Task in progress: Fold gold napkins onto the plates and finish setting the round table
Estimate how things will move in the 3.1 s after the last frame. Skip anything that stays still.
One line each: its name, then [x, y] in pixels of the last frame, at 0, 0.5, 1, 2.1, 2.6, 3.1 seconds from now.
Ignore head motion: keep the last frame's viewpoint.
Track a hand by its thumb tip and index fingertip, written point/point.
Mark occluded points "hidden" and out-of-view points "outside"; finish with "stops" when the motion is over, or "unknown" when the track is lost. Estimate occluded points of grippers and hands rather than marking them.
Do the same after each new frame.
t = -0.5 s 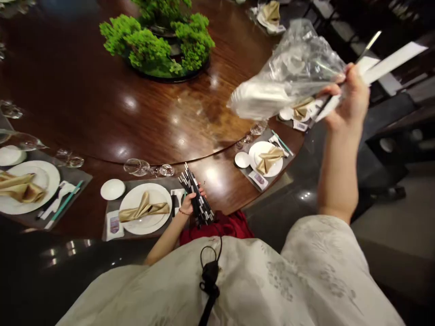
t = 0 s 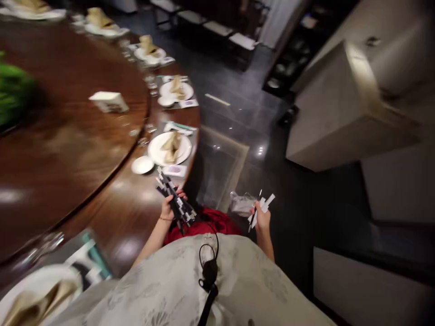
bundle of black chopsticks: [175, 199] [270, 162] [323, 135] [382, 112] [373, 116] [365, 120]
clear plastic bag of white packets: [243, 204] [327, 183] [378, 154] outside [425, 110] hidden
single black chopstick with silver tip: [255, 211] [350, 186] [395, 158] outside outside hidden
white paper sleeves: [262, 209] [335, 195] [382, 175] outside [430, 115] hidden
left hand: [175, 196]/[177, 187] [273, 157]/[271, 153] [329, 130]/[326, 132] [388, 113]/[384, 114] unknown
right hand: [255, 199]/[256, 203] [334, 187]/[325, 190] [381, 167]/[373, 172] outside/[429, 111] [428, 109]/[422, 112] unknown

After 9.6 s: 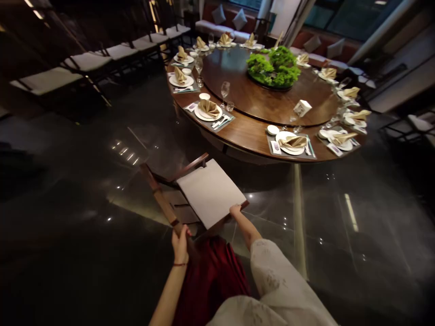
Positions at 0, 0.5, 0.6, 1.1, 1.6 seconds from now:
wooden chair with white cushion: [200, 195] [214, 199] [212, 203] [253, 197] [306, 189]
left hand: [188, 226]/[184, 229] [190, 211]/[181, 198] [184, 195]/[172, 184] [224, 191]/[220, 192] [285, 193]/[280, 194]
right hand: [227, 207]/[228, 209] [199, 237]/[206, 228] [203, 237]/[208, 228] [295, 231]/[293, 226] [351, 217]/[346, 216]

